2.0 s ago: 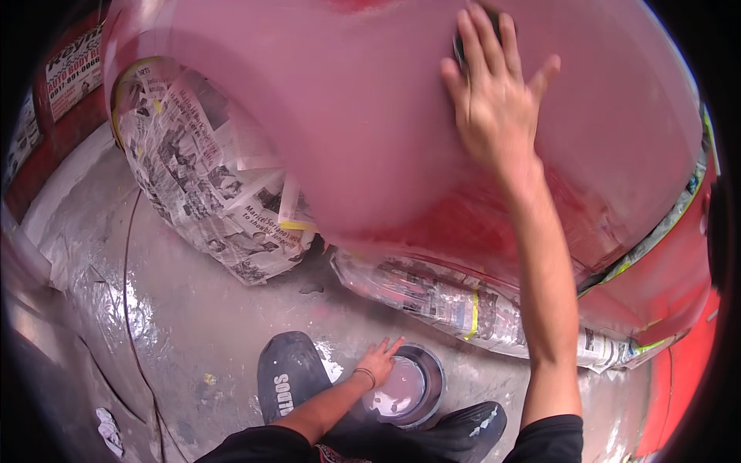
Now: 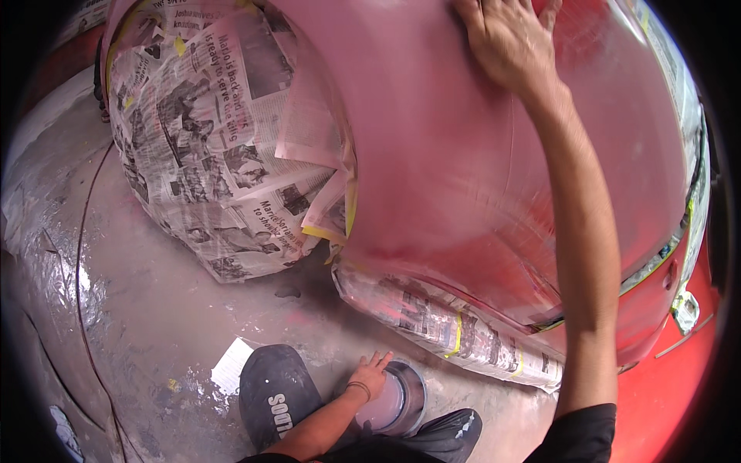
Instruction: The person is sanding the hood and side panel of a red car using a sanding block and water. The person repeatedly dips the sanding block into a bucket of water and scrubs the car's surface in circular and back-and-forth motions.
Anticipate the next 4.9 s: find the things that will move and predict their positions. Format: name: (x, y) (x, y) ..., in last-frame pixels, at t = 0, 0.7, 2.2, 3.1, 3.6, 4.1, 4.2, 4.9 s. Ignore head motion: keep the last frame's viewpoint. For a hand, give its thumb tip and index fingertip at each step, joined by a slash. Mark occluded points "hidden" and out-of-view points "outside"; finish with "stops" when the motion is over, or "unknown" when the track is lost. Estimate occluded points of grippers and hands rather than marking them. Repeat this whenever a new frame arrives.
dark sandpaper-wrapped yellow sanding block: hidden (420, 184) hidden (419, 372) (411, 385) (413, 380) (412, 381) (370, 384)
left hand: (378, 382)/(376, 375) (371, 386)/(370, 376) (363, 380)/(364, 374) (413, 360)/(416, 359) (393, 418)/(403, 413) (417, 452)/(425, 449) outside (550, 388)/(536, 392)
right hand: (455, 28)/outside (387, 191)/(397, 144) (351, 407)/(354, 409) (431, 370)/(424, 374) (422, 383)/(427, 388) (421, 380)/(424, 381) (418, 381)/(421, 381) (379, 384)/(375, 383)

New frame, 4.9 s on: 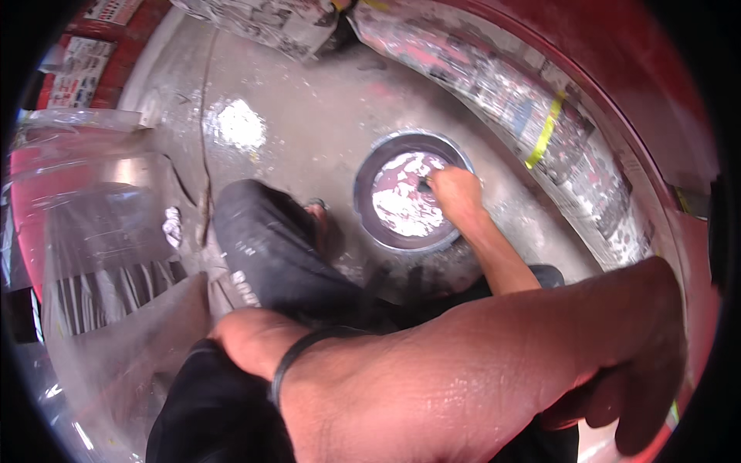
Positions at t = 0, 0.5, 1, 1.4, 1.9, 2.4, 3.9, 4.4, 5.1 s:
dark sandpaper-wrapped yellow sanding block: (426, 184) (408, 169) (383, 150) (255, 9) outside hidden hidden hidden hidden
left hand: (547, 398)/(535, 355) (383, 212)/(391, 177) (373, 145)/(382, 131) (245, 5)/(235, 14) unknown
right hand: (437, 188)/(436, 186) (432, 208)/(430, 206) (420, 171)/(404, 142) unknown

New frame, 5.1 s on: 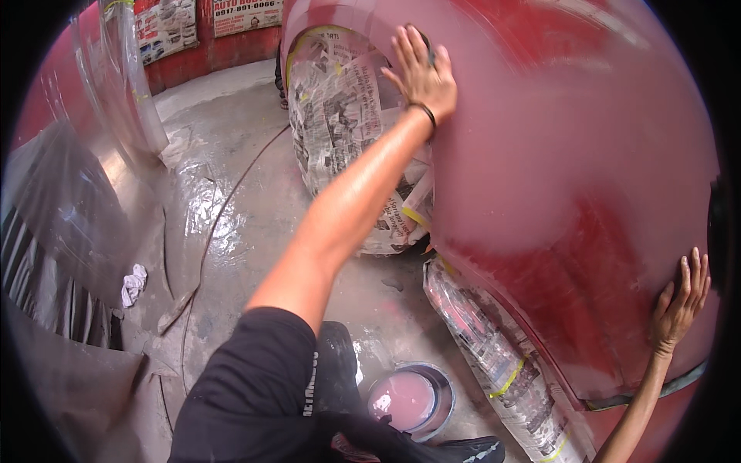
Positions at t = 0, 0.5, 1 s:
dark sandpaper-wrapped yellow sanding block: (419, 49) (377, 15) (387, 30)
left hand: (433, 37)/(398, 21) (402, 11)/(370, 4) (412, 32)/(380, 14)

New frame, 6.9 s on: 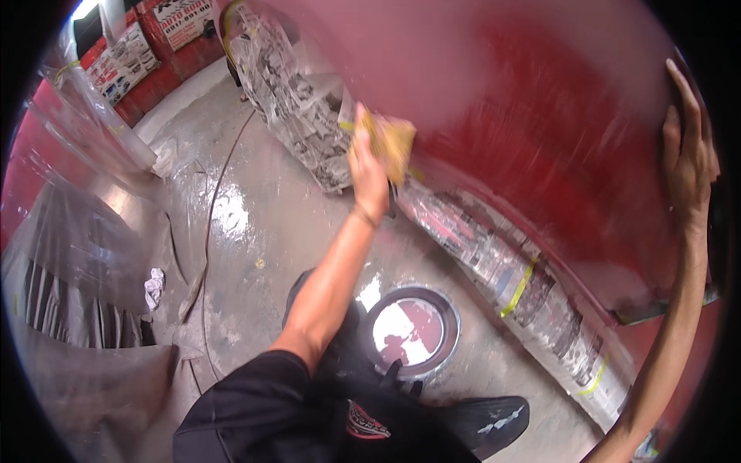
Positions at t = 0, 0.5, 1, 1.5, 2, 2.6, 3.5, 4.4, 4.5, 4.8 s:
dark sandpaper-wrapped yellow sanding block: (386, 144) (405, 245) (415, 309) (453, 303) (461, 294) (471, 284) (385, 37) (382, 39) (350, 1) (650, 144)
left hand: (364, 129)/(368, 107) (417, 330)/(425, 315) (422, 296)/(424, 304) (438, 292)/(444, 293) (441, 283)/(439, 277) (457, 268)/(462, 268) (444, 277)/(445, 271) (435, 276)/(436, 266) (435, 276)/(437, 267) (417, 264)/(419, 256)

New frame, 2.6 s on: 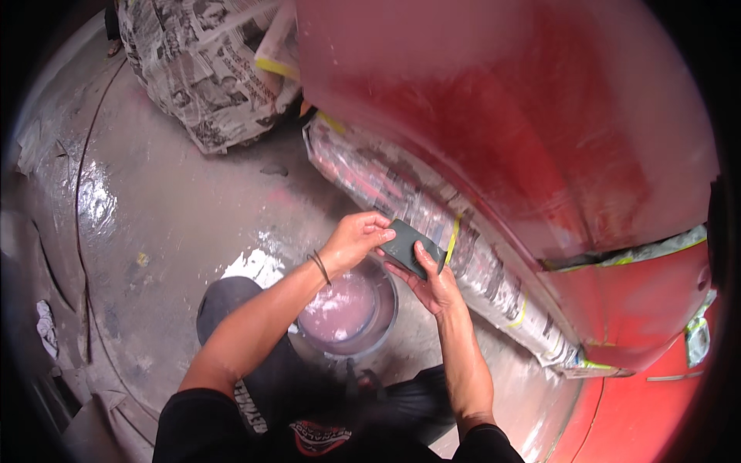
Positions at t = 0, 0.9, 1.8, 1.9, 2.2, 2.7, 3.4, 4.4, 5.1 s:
dark sandpaper-wrapped yellow sanding block: (411, 248) outside outside outside (615, 148) (630, 178) (649, 74) (667, 169) hidden
left hand: (394, 232)/(396, 230) (370, 240)/(366, 233) (355, 240)/(352, 228) (353, 239)/(351, 229) (329, 228)/(326, 218) (341, 257)/(333, 241) (349, 266)/(339, 245) (347, 261)/(346, 249) (344, 258)/(341, 241)
right hand: (419, 242)/(404, 229) outside outside outside (579, 120)/(612, 102) (628, 152)/(656, 150) unknown

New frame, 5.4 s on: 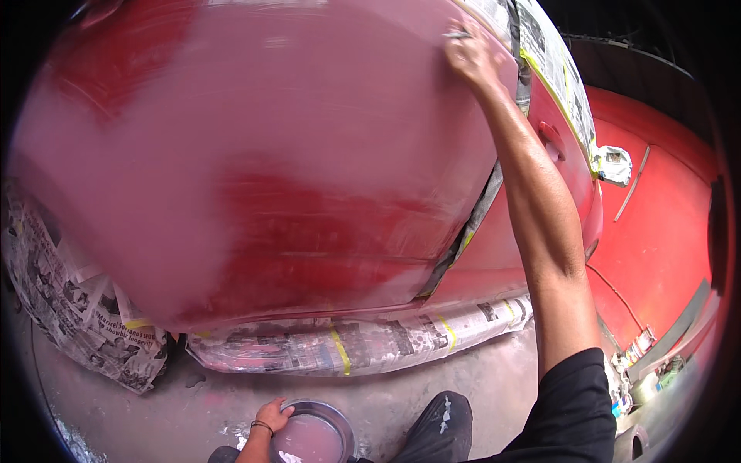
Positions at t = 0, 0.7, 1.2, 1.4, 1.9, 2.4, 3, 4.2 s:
dark sandpaper-wrapped yellow sanding block: (460, 35) (452, 43) (427, 212) (484, 116) (476, 141) (366, 228) (407, 255) (356, 273)
right hand: (441, 29)/(454, 13) (439, 39)/(454, 18) (414, 206)/(443, 182) (477, 105)/(503, 96) (464, 128)/(491, 114) (349, 218)/(364, 183) (399, 241)/(430, 228) (354, 279)/(340, 260)

